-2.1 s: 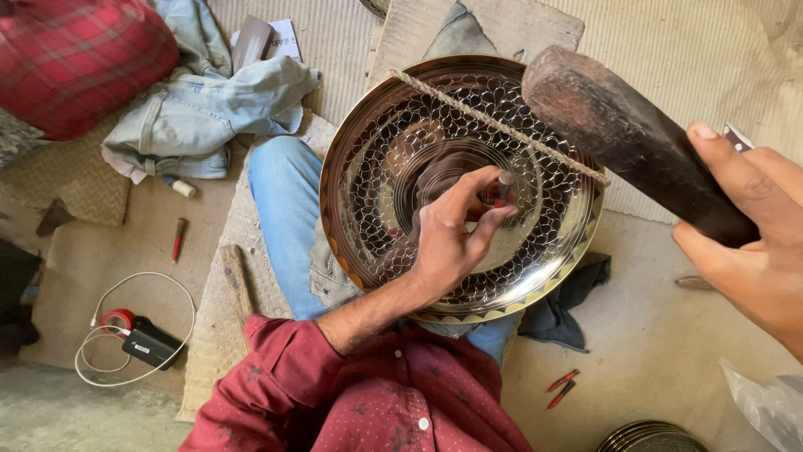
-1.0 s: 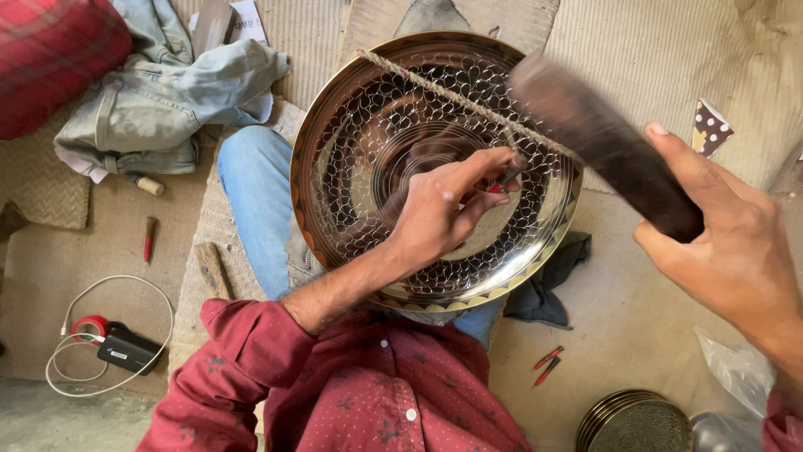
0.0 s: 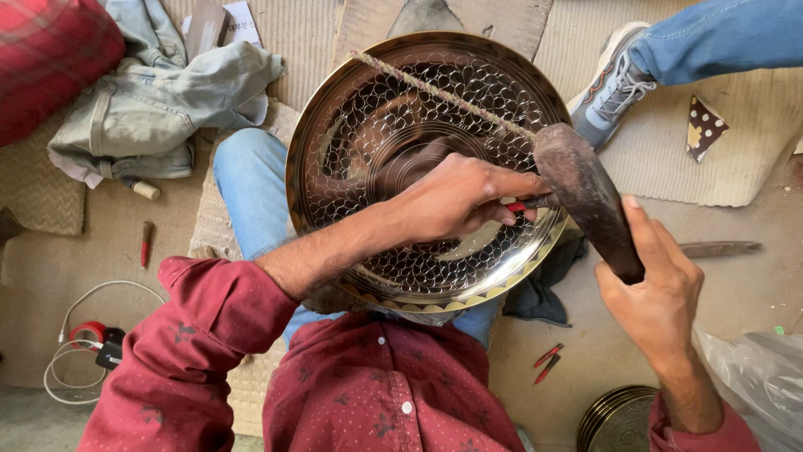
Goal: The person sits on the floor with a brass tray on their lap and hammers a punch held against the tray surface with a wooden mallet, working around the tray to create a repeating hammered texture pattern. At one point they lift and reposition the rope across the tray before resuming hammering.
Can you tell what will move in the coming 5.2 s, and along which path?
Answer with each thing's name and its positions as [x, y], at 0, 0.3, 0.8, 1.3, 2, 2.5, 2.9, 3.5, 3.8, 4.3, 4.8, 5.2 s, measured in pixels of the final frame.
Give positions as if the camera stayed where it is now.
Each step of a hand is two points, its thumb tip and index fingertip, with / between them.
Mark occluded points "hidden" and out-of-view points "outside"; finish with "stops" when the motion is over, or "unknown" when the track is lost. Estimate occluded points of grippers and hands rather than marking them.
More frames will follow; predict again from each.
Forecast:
dark wooden mallet: [590, 201] [602, 199] [627, 204] [600, 224] [592, 241] [599, 242] [578, 235] [649, 176] [574, 179] [563, 153] [541, 136] [564, 129]
metal punch with red band: [529, 203] [533, 207] [530, 210] [531, 213] [529, 222] [527, 226] [524, 225] [491, 173] [489, 180] [471, 178] [454, 175] [454, 178]
left hand: [508, 216]/[550, 183] [509, 219]/[555, 187] [506, 223]/[555, 191] [504, 227]/[558, 200] [490, 228]/[556, 214] [489, 230]/[552, 216] [500, 226]/[554, 215] [479, 194]/[499, 146] [479, 193]/[504, 152] [474, 192]/[478, 148] [461, 192]/[451, 159] [462, 196]/[450, 166]
right hand: [611, 255]/[633, 197] [589, 261]/[639, 198] [577, 263]/[640, 207] [590, 276]/[638, 228] [580, 284]/[643, 248] [574, 282]/[632, 243] [574, 280]/[613, 242] [614, 239]/[696, 189] [629, 239]/[615, 171] [632, 206]/[616, 127] [646, 211]/[583, 115] [642, 196]/[618, 99]

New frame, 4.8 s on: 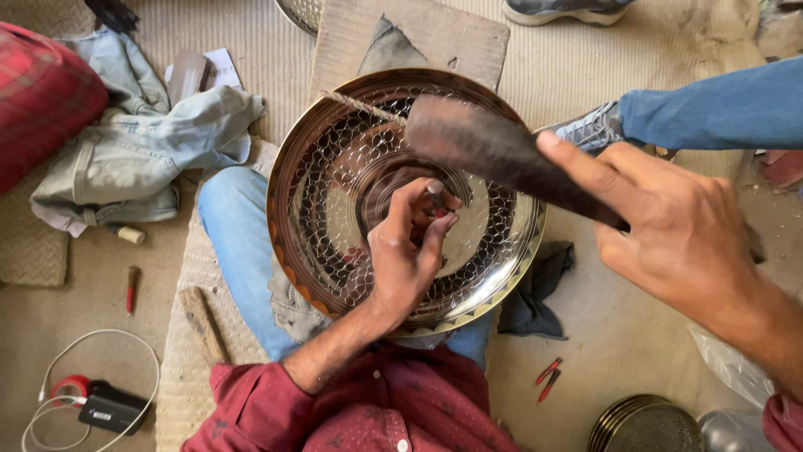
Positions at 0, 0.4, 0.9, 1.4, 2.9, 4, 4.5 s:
dark wooden mallet: [514, 156] [534, 148] [541, 165] [556, 195] [565, 231] [517, 190] [591, 219]
metal punch with red band: [435, 198] [436, 201] [443, 201] [478, 210] [477, 205] [435, 211] [481, 222]
left hand: [444, 214]/[431, 183] [446, 218]/[431, 189] [451, 211]/[442, 181] [468, 225]/[493, 188] [468, 225]/[486, 187] [444, 218]/[433, 188] [469, 240]/[490, 205]
right hand: [621, 219]/[550, 134] [615, 206]/[580, 117] [600, 222]/[570, 127] [599, 257]/[597, 183] [573, 277]/[617, 226] [630, 235]/[544, 169] [578, 280]/[618, 199]

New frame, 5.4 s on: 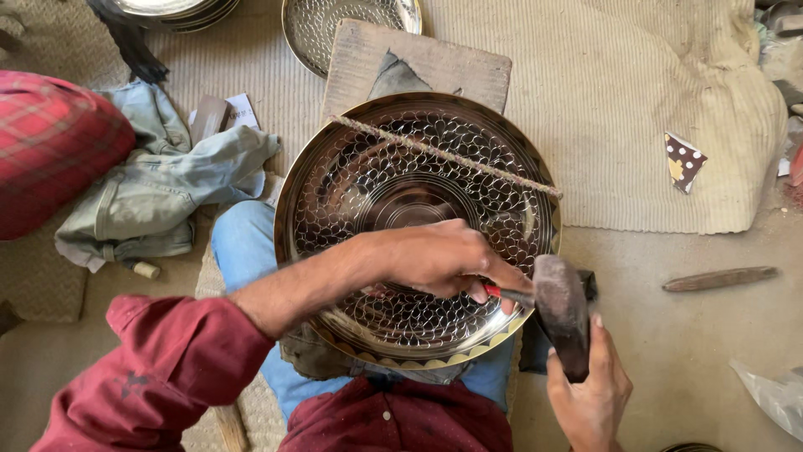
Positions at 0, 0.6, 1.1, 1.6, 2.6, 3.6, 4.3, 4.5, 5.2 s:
dark wooden mallet: [562, 314] [584, 255] [543, 205] [569, 208] [592, 334] [564, 251] [573, 219] [621, 237] [549, 331]
metal punch with red band: [507, 294] [491, 242] [454, 232] [470, 241] [503, 307] [477, 245] [455, 240] [468, 248] [494, 304]
left hand: [474, 295]/[540, 291] [479, 264]/[507, 222] [455, 250]/[461, 207] [465, 257]/[476, 222] [477, 313]/[535, 309] [461, 263]/[490, 224] [452, 259]/[459, 218] [455, 263]/[478, 226] [471, 313]/[526, 304]
right hand: [553, 356]/[593, 328] [606, 309]/[623, 254] [608, 269]/[587, 187] [602, 275]/[610, 184] [551, 355]/[576, 340] [594, 306]/[610, 237] [596, 290]/[605, 197] [602, 307]/[650, 219] [536, 367]/[573, 340]

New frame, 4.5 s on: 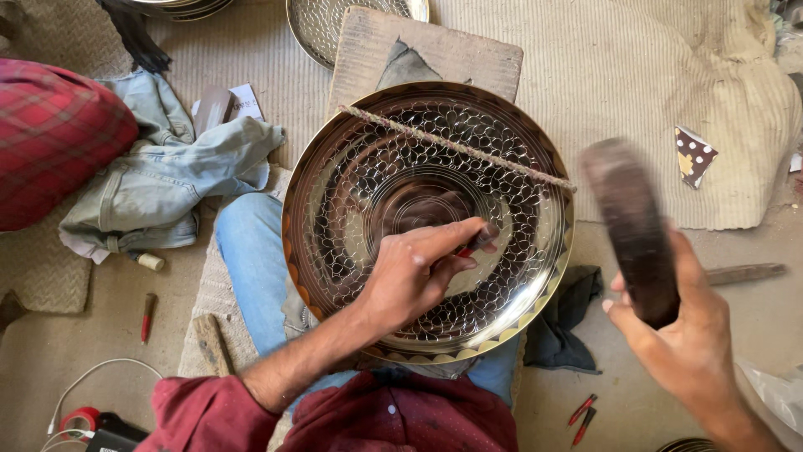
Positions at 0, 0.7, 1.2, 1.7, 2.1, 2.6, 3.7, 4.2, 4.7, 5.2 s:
dark wooden mallet: [631, 232] [554, 326] [585, 303] [557, 258] [544, 228] [566, 265] [574, 323] [582, 296] [566, 234] [600, 229]
metal punch with red band: [476, 242] [501, 299] [491, 256] [482, 242] [459, 235] [480, 252] [498, 282] [491, 269] [469, 247] [462, 249]
left hand: [462, 258]/[486, 220] [477, 308]/[533, 300] [476, 272]/[518, 237] [462, 257]/[494, 222] [448, 252]/[461, 209] [460, 269]/[490, 232] [476, 286]/[529, 279] [473, 284]/[514, 255] [444, 261]/[482, 221] [450, 261]/[476, 226]
right hand: [610, 303]/[662, 214] [541, 362]/[579, 336] [555, 341]/[615, 301] [577, 315]/[594, 250] [597, 286]/[580, 205] [586, 315]/[624, 243] [532, 355]/[593, 321] [572, 334]/[604, 290] [587, 305]/[615, 219] [578, 304]/[636, 218]

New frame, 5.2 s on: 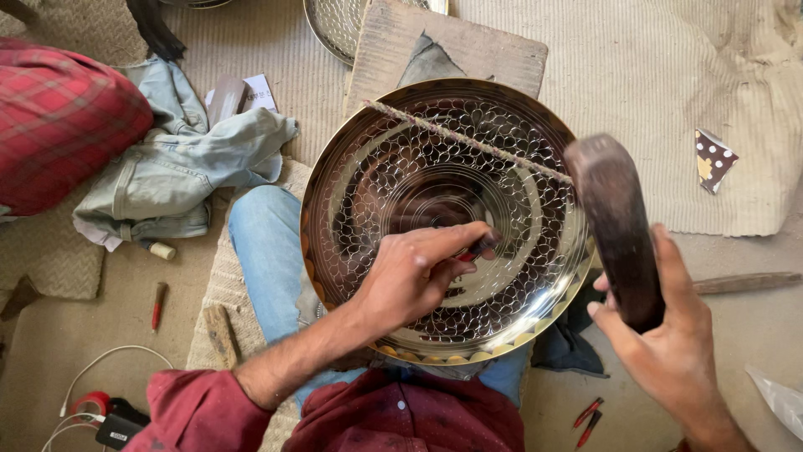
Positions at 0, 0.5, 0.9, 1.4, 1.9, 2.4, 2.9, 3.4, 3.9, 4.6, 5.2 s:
dark wooden mallet: [617, 232] [611, 333] [566, 341] [655, 338] [557, 272] [545, 202] [578, 239] [596, 345] [621, 348] [647, 275] [621, 196]
metal punch with red band: [476, 249] [502, 296] [502, 295] [496, 272] [478, 251] [430, 239] [404, 214] [536, 227] [545, 266] [539, 232] [499, 209]
left hand: [463, 260]/[492, 226] [478, 310]/[526, 292] [476, 299]/[529, 297] [479, 289]/[518, 261] [456, 263]/[492, 232] [438, 256]/[433, 218] [426, 230]/[416, 201] [518, 246]/[559, 207] [516, 278]/[580, 264] [513, 247]/[562, 212] [491, 227]/[506, 188]
right hand: [592, 308]/[656, 223] [550, 361]/[612, 326] [534, 372]/[595, 343] [578, 350]/[673, 328] [601, 333]/[597, 260] [612, 264]/[594, 177] [595, 293]/[632, 232] [526, 352]/[560, 333] [554, 363]/[634, 350] [610, 331]/[665, 271] [660, 286]/[644, 193]

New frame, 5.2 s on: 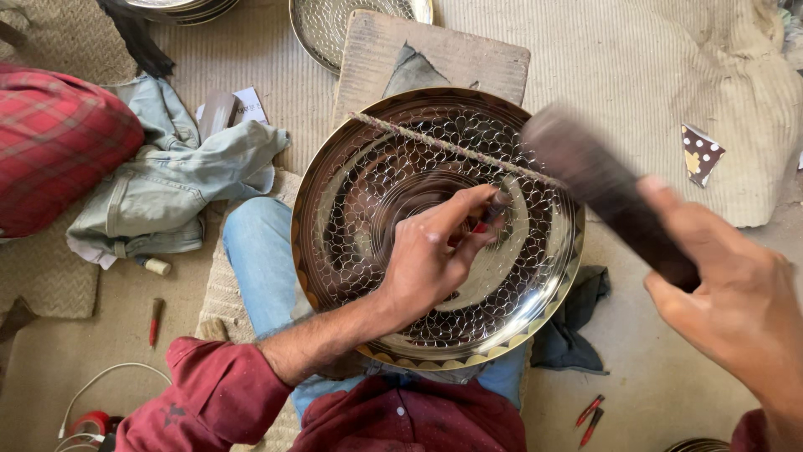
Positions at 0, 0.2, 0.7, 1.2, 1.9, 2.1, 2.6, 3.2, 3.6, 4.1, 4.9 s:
dark wooden mallet: [610, 195] [601, 217] [607, 256] [629, 329] [599, 290] [586, 255] [646, 211] [731, 327] [592, 297] [605, 368] [586, 256]
metal punch with red band: [491, 212] [502, 209] [526, 233] [538, 282] [530, 258] [515, 237] [488, 225] [520, 240] [531, 272] [523, 308] [505, 238]
left hand: [484, 230]/[496, 191] [499, 230]/[515, 189] [508, 250]/[544, 209] [513, 290]/[576, 283] [503, 267]/[557, 245] [498, 250]/[534, 212] [478, 243]/[495, 199] [505, 263]/[541, 218] [510, 283]/[560, 260] [494, 307]/[552, 327] [482, 254]/[519, 216]
right hand: [652, 282]/[632, 191] [647, 281]/[639, 191] [635, 312]/[671, 263] [569, 356]/[641, 332] [586, 331]/[654, 284] [605, 312]/[647, 240] [640, 282]/[706, 187] [651, 321]/[721, 303] [582, 343]/[647, 301] [547, 357]/[619, 361] [603, 315]/[643, 246]

